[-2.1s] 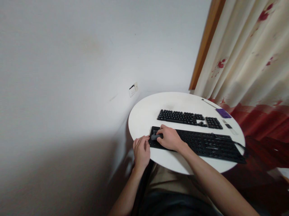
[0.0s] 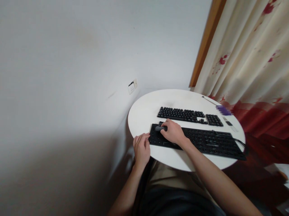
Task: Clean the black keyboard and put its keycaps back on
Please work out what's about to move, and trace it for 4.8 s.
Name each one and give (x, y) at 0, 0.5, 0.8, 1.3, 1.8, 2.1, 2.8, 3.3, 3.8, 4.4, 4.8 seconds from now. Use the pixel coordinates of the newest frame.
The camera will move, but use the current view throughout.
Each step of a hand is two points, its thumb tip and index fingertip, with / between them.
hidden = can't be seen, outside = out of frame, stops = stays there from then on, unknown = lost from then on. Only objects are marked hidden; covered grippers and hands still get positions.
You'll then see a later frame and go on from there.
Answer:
black and yellow cleaning brush: (160, 127) (164, 121) (162, 123) (158, 126) (158, 125) (158, 123) (156, 134) (157, 134) (158, 135) stops
right hand: (163, 129)/(161, 128) (166, 124)/(163, 121) (164, 126)/(161, 124) (162, 128)/(158, 127) (162, 128)/(158, 126) (162, 126)/(158, 124) (159, 137)/(157, 138) (158, 141)/(158, 140) (161, 141)/(162, 141) (161, 140)/(162, 140) (163, 140)/(165, 141)

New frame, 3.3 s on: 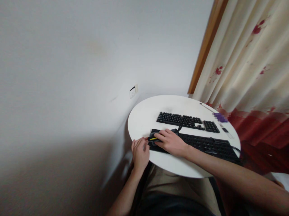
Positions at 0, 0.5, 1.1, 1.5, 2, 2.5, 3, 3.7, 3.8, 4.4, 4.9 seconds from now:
black and yellow cleaning brush: (156, 138) (157, 139) (158, 138) (160, 139) (164, 136) (163, 139) (153, 141) (158, 142) (165, 136) (164, 133) (169, 128)
right hand: (157, 145)/(157, 144) (161, 145)/(161, 146) (160, 145)/(162, 144) (162, 145)/(164, 145) (166, 143)/(167, 145) (165, 146)/(167, 148) (159, 147)/(158, 147) (163, 148)/(163, 149) (168, 143)/(166, 143) (169, 139)/(164, 136) (172, 134)/(168, 130)

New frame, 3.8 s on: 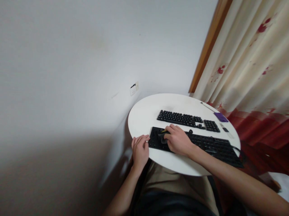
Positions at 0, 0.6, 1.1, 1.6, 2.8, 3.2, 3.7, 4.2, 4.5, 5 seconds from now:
black and yellow cleaning brush: (165, 134) (164, 131) (169, 126) (167, 129) (168, 129) (165, 127) (169, 126) (168, 123) (170, 123) (170, 126)
right hand: (167, 141)/(166, 141) (169, 137)/(164, 134) (172, 132)/(168, 128) (171, 135)/(167, 130) (174, 134)/(169, 130) (169, 132)/(165, 129) (173, 129)/(169, 127) (171, 126)/(167, 127) (172, 126)/(170, 128) (174, 130)/(171, 130)

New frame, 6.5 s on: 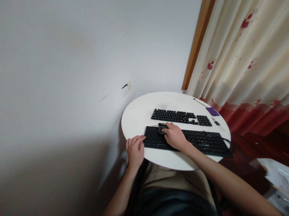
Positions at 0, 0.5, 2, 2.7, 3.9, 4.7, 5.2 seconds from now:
black and yellow cleaning brush: (163, 128) (162, 129) (160, 135) (158, 137) (169, 139) (171, 136) (164, 133)
right hand: (167, 134)/(162, 132) (166, 135)/(162, 133) (162, 139)/(162, 140) (165, 143)/(157, 140) (173, 144)/(170, 145) (174, 143)/(169, 138) (169, 137)/(164, 135)

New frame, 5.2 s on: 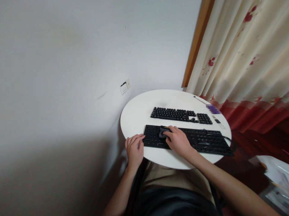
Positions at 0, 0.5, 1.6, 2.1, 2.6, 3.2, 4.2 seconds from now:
black and yellow cleaning brush: (164, 132) (165, 134) (163, 135) (162, 137) (165, 126) (164, 129) (166, 129)
left hand: (141, 140)/(145, 137) (141, 141)/(145, 137) (141, 140)/(145, 137) (141, 141)/(145, 137) (141, 140)/(145, 137) (141, 140)/(145, 137) (148, 139)/(150, 134)
right hand: (169, 136)/(164, 134) (169, 141)/(166, 140) (168, 143)/(163, 140) (166, 141)/(162, 139) (169, 132)/(165, 128) stops

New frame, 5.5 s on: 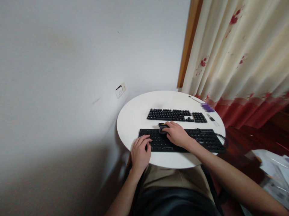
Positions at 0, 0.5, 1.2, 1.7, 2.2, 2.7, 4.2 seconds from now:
black and yellow cleaning brush: (163, 128) (163, 132) (162, 134) (162, 138) (164, 138) (171, 129) (173, 129)
right hand: (169, 132)/(164, 131) (168, 137)/(164, 137) (167, 139)/(163, 139) (168, 142)/(163, 140) (170, 142)/(164, 141) (175, 136)/(170, 133) (177, 136)/(172, 133)

